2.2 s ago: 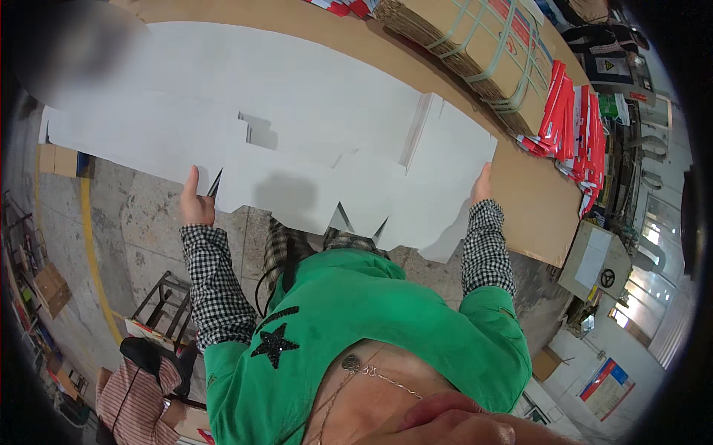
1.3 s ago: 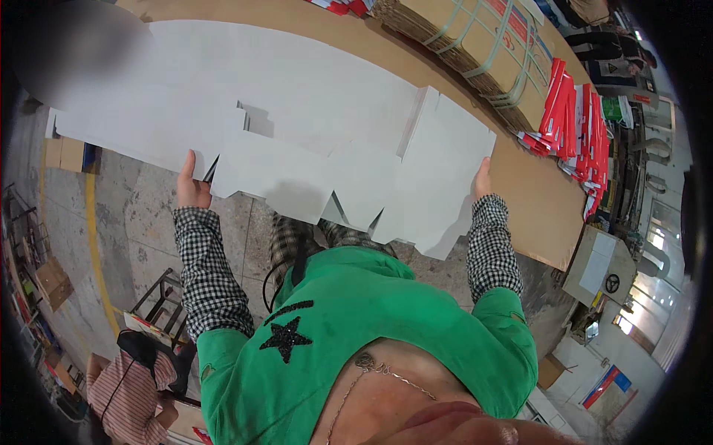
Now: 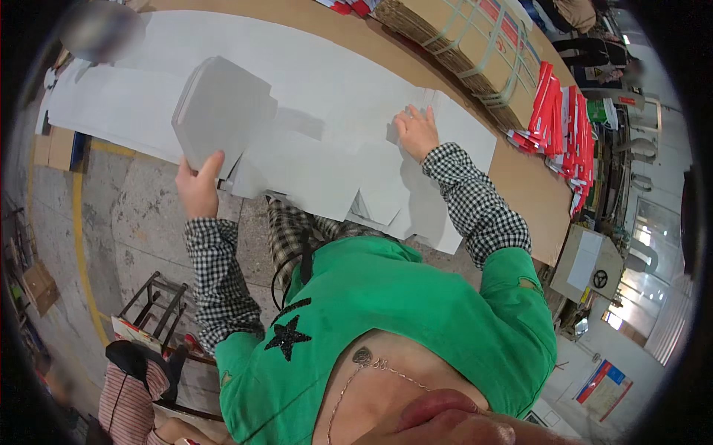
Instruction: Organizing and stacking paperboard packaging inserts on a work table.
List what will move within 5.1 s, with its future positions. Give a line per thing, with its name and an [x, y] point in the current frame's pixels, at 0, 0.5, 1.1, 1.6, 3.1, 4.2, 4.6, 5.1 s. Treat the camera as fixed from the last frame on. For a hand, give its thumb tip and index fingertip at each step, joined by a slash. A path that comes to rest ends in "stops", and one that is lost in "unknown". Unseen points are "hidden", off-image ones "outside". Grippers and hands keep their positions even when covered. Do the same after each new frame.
stack of white die-cut paperboard blanks: [332, 150] [325, 167] [343, 151] [372, 150] [331, 146] [339, 157] [337, 160] [341, 154]
left hand: [213, 152]/[206, 143] [232, 167]/[227, 153] [224, 154]/[221, 145] [220, 142]/[218, 136] [235, 157]/[233, 156] [257, 182]/[245, 169] [251, 181]/[249, 176] [260, 163]/[256, 160]
right hand: [399, 121]/[399, 118] [405, 124]/[405, 121] [390, 125]/[391, 122] [376, 116]/[373, 117] [395, 131]/[394, 124] [400, 121]/[399, 114] [398, 118]/[395, 112] [406, 116]/[403, 108]

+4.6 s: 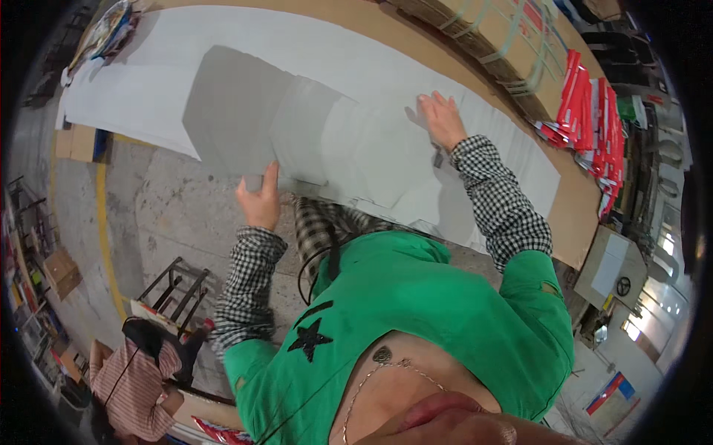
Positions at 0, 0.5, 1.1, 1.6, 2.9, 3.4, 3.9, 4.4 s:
stack of white die-cut paperboard blanks: [359, 145] [364, 138] [380, 150] [381, 154] [377, 152] [385, 154] [361, 122] [331, 133]
left hand: [270, 163]/[269, 158] [279, 145]/[276, 144] [280, 155]/[263, 144] [289, 156]/[269, 147] [261, 155]/[256, 154] [275, 151]/[273, 155] [280, 141]/[283, 142] [297, 148]/[298, 143]
right hand: [423, 103]/[420, 98] [432, 102]/[428, 94] [429, 96]/[424, 90] [464, 90]/[472, 89] [488, 105]/[491, 106] [490, 109]/[492, 109] [457, 66]/[457, 64] [282, 65]/[299, 75]

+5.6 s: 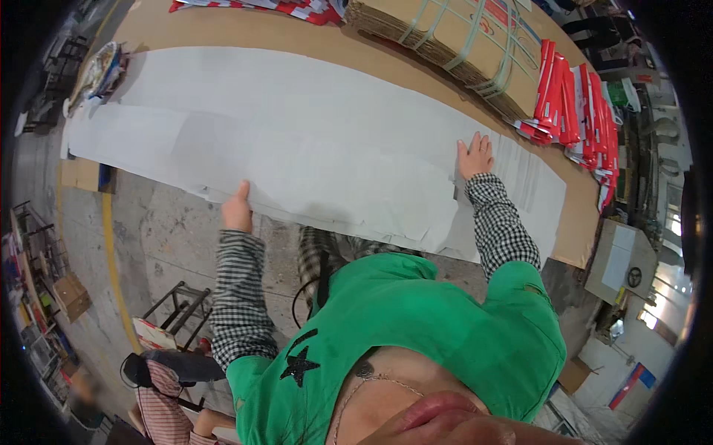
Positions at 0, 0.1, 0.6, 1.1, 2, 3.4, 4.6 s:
stack of white die-cut paperboard blanks: [351, 184] [353, 183] [355, 180] [364, 178] [351, 184] [298, 173] [294, 174]
left hand: [246, 184]/[250, 187] [249, 183]/[246, 183] [247, 181]/[244, 179] [261, 182]/[260, 183] [286, 173]/[280, 173] [218, 172]/[235, 171] [218, 166]/[223, 165]

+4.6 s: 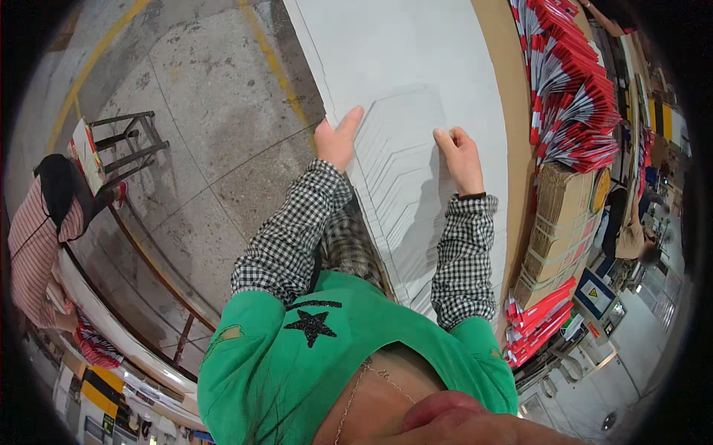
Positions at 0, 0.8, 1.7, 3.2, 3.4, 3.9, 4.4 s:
stack of white die-cut paperboard blanks: [407, 200] [402, 199] [410, 201] [403, 213] [403, 214] [402, 215] [406, 228]
left hand: [359, 108]/[352, 103] [356, 122]/[337, 115] [361, 133]/[347, 127] [356, 128]/[349, 130] [355, 128]/[351, 127] [350, 120]/[341, 121] [357, 150]/[352, 151]
right hand: [437, 130]/[448, 147] [449, 120]/[446, 128] [492, 101]/[499, 106] [435, 145]/[446, 161] [435, 143]/[443, 159] [433, 137]/[437, 150] [438, 161]/[441, 160]

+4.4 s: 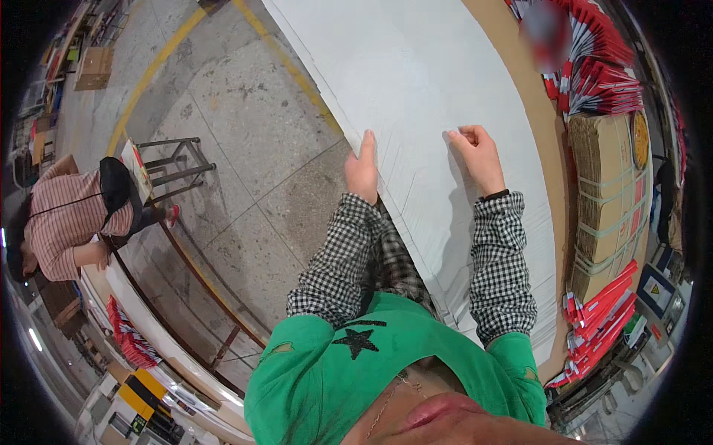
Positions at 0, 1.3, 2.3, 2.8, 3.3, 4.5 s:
stack of white die-cut paperboard blanks: [435, 211] [442, 217] [438, 209] [442, 225] stops
left hand: [369, 134]/[371, 141] [389, 152]/[382, 150] [400, 155]/[358, 142] [392, 160]/[372, 153] [380, 147]/[372, 144] [393, 150]/[382, 143]
right hand: [453, 131]/[461, 134] [466, 154]/[477, 171] [445, 95]/[454, 91] [471, 161]/[477, 156] [476, 164]/[486, 176] [466, 163]/[482, 177]

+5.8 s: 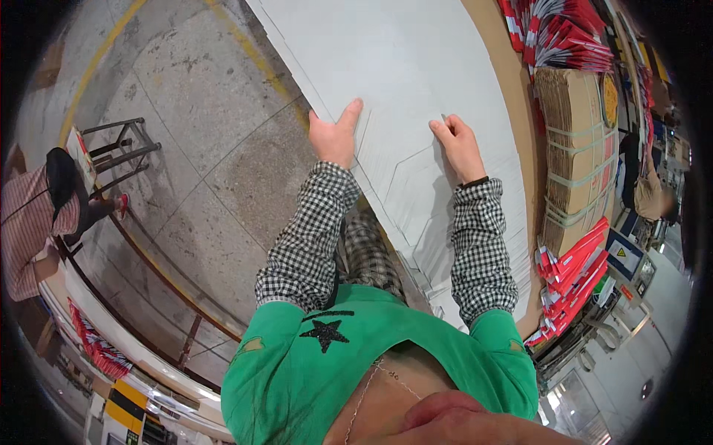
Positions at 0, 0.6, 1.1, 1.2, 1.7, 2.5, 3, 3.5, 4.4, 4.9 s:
stack of white die-cut paperboard blanks: [407, 178] [416, 187] [414, 183] [415, 181] [416, 183] [416, 183] [417, 188] stops
left hand: [359, 103]/[334, 98] [363, 116]/[344, 112] [364, 116]/[345, 113] [363, 118]/[344, 115] [367, 116]/[345, 111] [366, 115]/[333, 113] [369, 122]/[344, 115] [371, 123]/[338, 117] [377, 132]/[344, 124] [376, 132]/[341, 128]
right hand: [434, 122]/[448, 137] [444, 141]/[460, 155] [442, 137]/[451, 149] [440, 138]/[451, 149] [441, 138]/[456, 149] [441, 136]/[456, 149] [441, 137]/[454, 152] [442, 141]/[457, 155] [442, 149]/[455, 161] [442, 150]/[456, 159]

